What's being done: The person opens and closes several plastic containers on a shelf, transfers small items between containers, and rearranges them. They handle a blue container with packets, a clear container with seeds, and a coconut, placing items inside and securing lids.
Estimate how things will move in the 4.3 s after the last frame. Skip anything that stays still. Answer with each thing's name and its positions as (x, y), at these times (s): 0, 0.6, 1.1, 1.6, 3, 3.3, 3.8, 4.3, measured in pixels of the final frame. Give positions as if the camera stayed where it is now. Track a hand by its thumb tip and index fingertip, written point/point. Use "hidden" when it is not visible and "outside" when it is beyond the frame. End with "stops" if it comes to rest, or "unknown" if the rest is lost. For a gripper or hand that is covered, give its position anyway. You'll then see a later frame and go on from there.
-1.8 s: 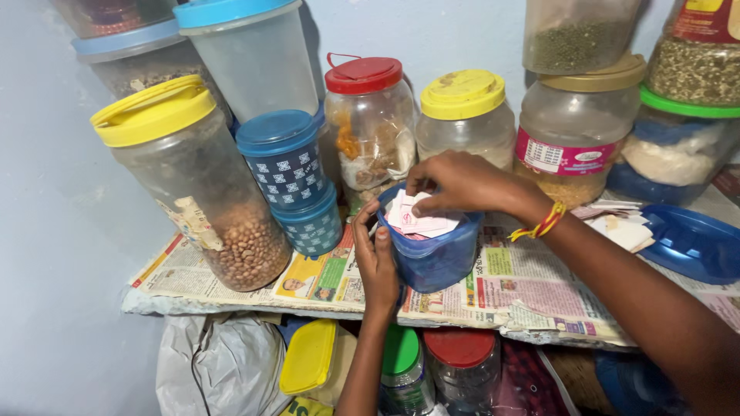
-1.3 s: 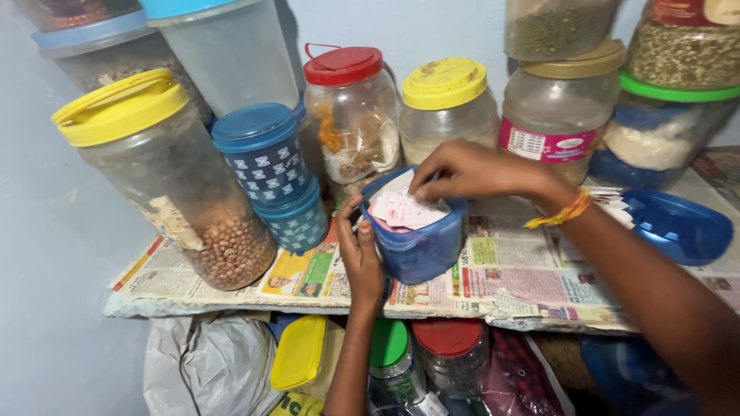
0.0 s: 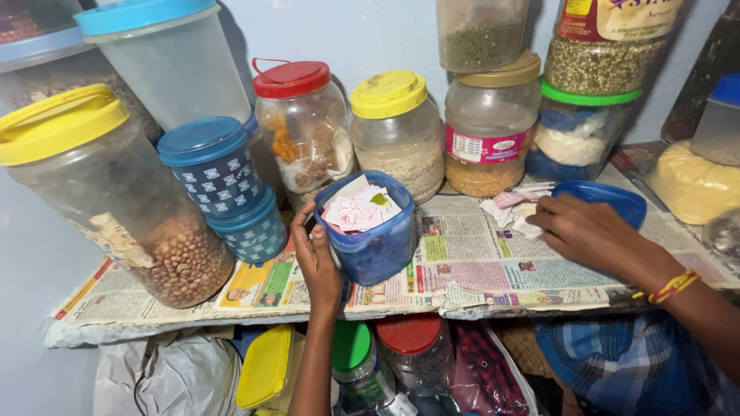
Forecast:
small folded paper packet: (527, 217) (372, 201) (346, 213) (350, 213) (350, 213) (350, 213) (350, 213) hidden
bunch of folded paper packets: (513, 200) (513, 200) (513, 200) (513, 200) (509, 206) (515, 191) (468, 161) (343, 209)
right hand: (546, 237)/(531, 220) (390, 207)/(382, 191) (346, 238)/(389, 232) (472, 193)/(482, 186) (532, 231)/(510, 197) (535, 186)/(526, 177) (498, 151)/(487, 135) (372, 221)/(369, 217)

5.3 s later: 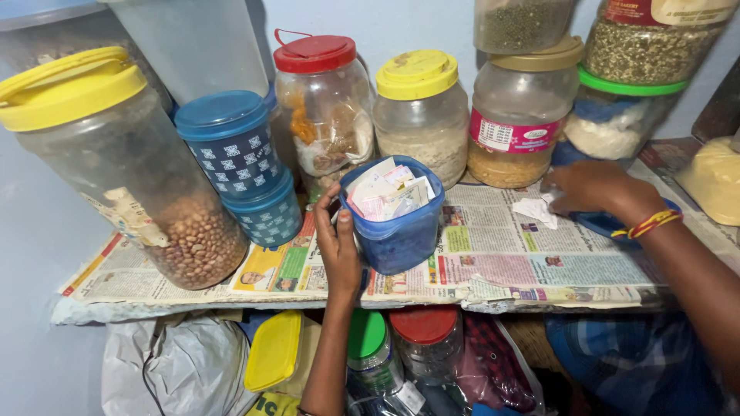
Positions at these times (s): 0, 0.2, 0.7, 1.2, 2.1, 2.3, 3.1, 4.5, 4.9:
blue square plastic container: (394, 221) (395, 222) (396, 221) (397, 225) (396, 220) (397, 221) (394, 223) (400, 236) (397, 241)
blue square lid: (613, 224) (613, 224) (613, 224) (613, 224) (613, 224) (613, 224) (613, 224) (392, 191) (392, 196)
crumpled pale pink paper packet: (534, 209) (534, 209) (548, 195) (506, 200) (512, 202) (470, 139) (389, 193) hidden hidden
left hand: (344, 211)/(337, 187) (344, 210)/(337, 186) (346, 211)/(338, 187) (346, 212)/(339, 189) (346, 210)/(339, 187) (346, 210)/(339, 187) (345, 212)/(337, 188) (405, 232)/(358, 186) (357, 222)/(335, 181)
right hand: (554, 208)/(543, 190) (563, 207)/(545, 193) (562, 190)/(562, 184) (500, 194)/(498, 183) (501, 201)/(496, 180) (472, 141)/(468, 122) (535, 191)/(540, 171) (408, 198)/(405, 162) (399, 230)/(387, 179)

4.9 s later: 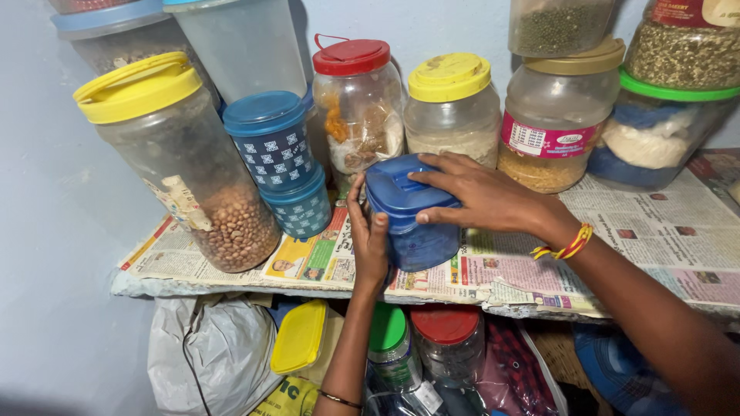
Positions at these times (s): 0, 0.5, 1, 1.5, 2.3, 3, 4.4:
blue square plastic container: (419, 235) (417, 233) (412, 232) (436, 230) outside outside outside
blue square lid: (410, 186) (411, 189) (412, 189) (438, 184) outside outside outside
left hand: (380, 213)/(363, 176) (375, 174)/(384, 166) (370, 182)/(366, 162) (389, 180)/(399, 171) (653, 274)/(624, 215) (647, 262)/(613, 228) (647, 262)/(623, 225)
right hand: (421, 224)/(413, 175) (408, 244)/(398, 183) (401, 244)/(398, 193) (438, 251)/(435, 195) outside outside outside

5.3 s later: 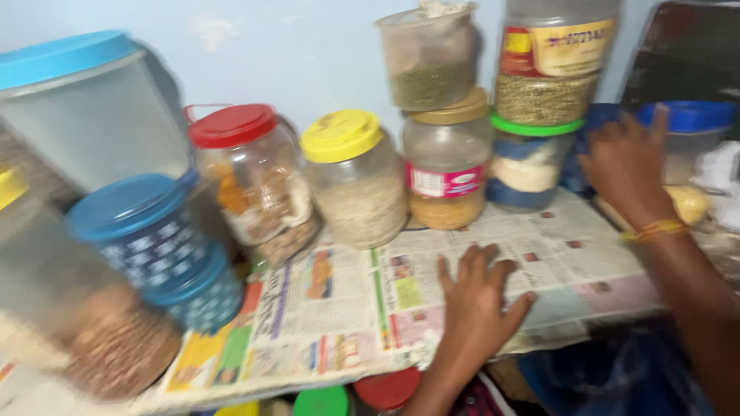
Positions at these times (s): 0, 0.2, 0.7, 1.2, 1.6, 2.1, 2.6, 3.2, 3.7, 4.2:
clear tub of green seeds: (429, 59) (429, 59) (429, 59) (429, 59) (429, 59) (425, 60) (416, 109) (442, 278) (443, 279) (443, 269)
crumpled newspaper packet: (441, 10) (441, 10) (441, 10) (441, 10) (441, 10) (441, 10) (441, 10) (441, 10) (446, 243) (552, 233)
left hand: (532, 298)/(511, 266) (527, 297)/(506, 267) (314, 282)/(281, 262) (457, 277)/(434, 244) (457, 284)/(433, 247) (463, 284)/(438, 246) (449, 274)/(399, 234) (419, 276)/(402, 249) (422, 278)/(397, 246) (407, 262)/(397, 231)
right hand: (583, 158)/(598, 148) (506, 224)/(516, 219) (486, 241)/(488, 231) (567, 173)/(581, 144) (650, 136)/(686, 91) (434, 82)/outside (428, 164)/(450, 129) (466, 273)/(461, 231) (460, 251)/(430, 226) (559, 241)/(541, 229)

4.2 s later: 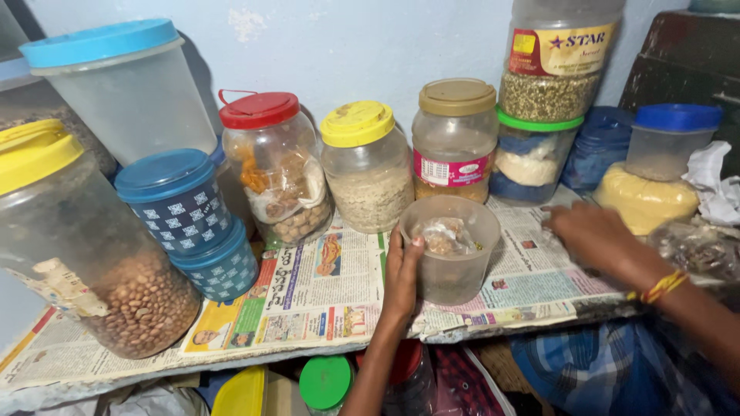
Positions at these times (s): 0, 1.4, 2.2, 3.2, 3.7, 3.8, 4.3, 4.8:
clear tub of green seeds: (450, 251) (463, 265) (472, 277) (462, 265) (430, 244) (440, 247) (450, 253) (450, 259)
crumpled newspaper packet: (553, 223) (571, 262) hidden hidden hidden hidden hidden hidden
small clear plastic bag with brown contents: (445, 237) (499, 190) (532, 219) (532, 219) (525, 243) (520, 241) (522, 212) (453, 220)
left hand: (417, 238)/(408, 214) (451, 266)/(407, 218) (476, 325)/(432, 285) (476, 317)/(432, 264) (444, 278)/(399, 259) (451, 278)/(405, 259) (453, 272)/(400, 228) (456, 275)/(396, 223)
right hand: (559, 230)/(543, 220) (529, 169)/(523, 153) (518, 296)/(493, 296) (497, 284)/(488, 290) (532, 209)/(508, 200) (527, 223)/(498, 206) (540, 188)/(531, 180) (467, 187)/(453, 179)

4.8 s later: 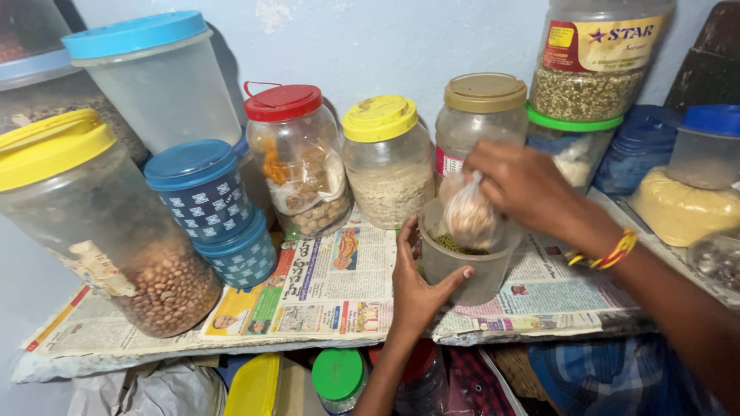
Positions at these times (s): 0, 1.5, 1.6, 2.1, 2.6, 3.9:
clear tub of green seeds: (467, 254) (468, 248) (467, 249) (466, 248) (470, 249) (499, 239)
crumpled newspaper packet: hidden (506, 212) (475, 224) (481, 236) (488, 240) (488, 240)
small clear plastic bag with brown contents: (472, 214) (459, 237) stops
left hand: (473, 271)/(413, 215) (470, 271)/(417, 219) (470, 272)/(417, 219) (470, 271)/(417, 218) (471, 270)/(417, 217) (508, 271)/(462, 239)
right hand: (489, 181)/(474, 172) (516, 231)/(496, 198) (497, 237)/(470, 206) (493, 263)/(490, 242) (590, 234)/(589, 230) (614, 252)/(605, 234)

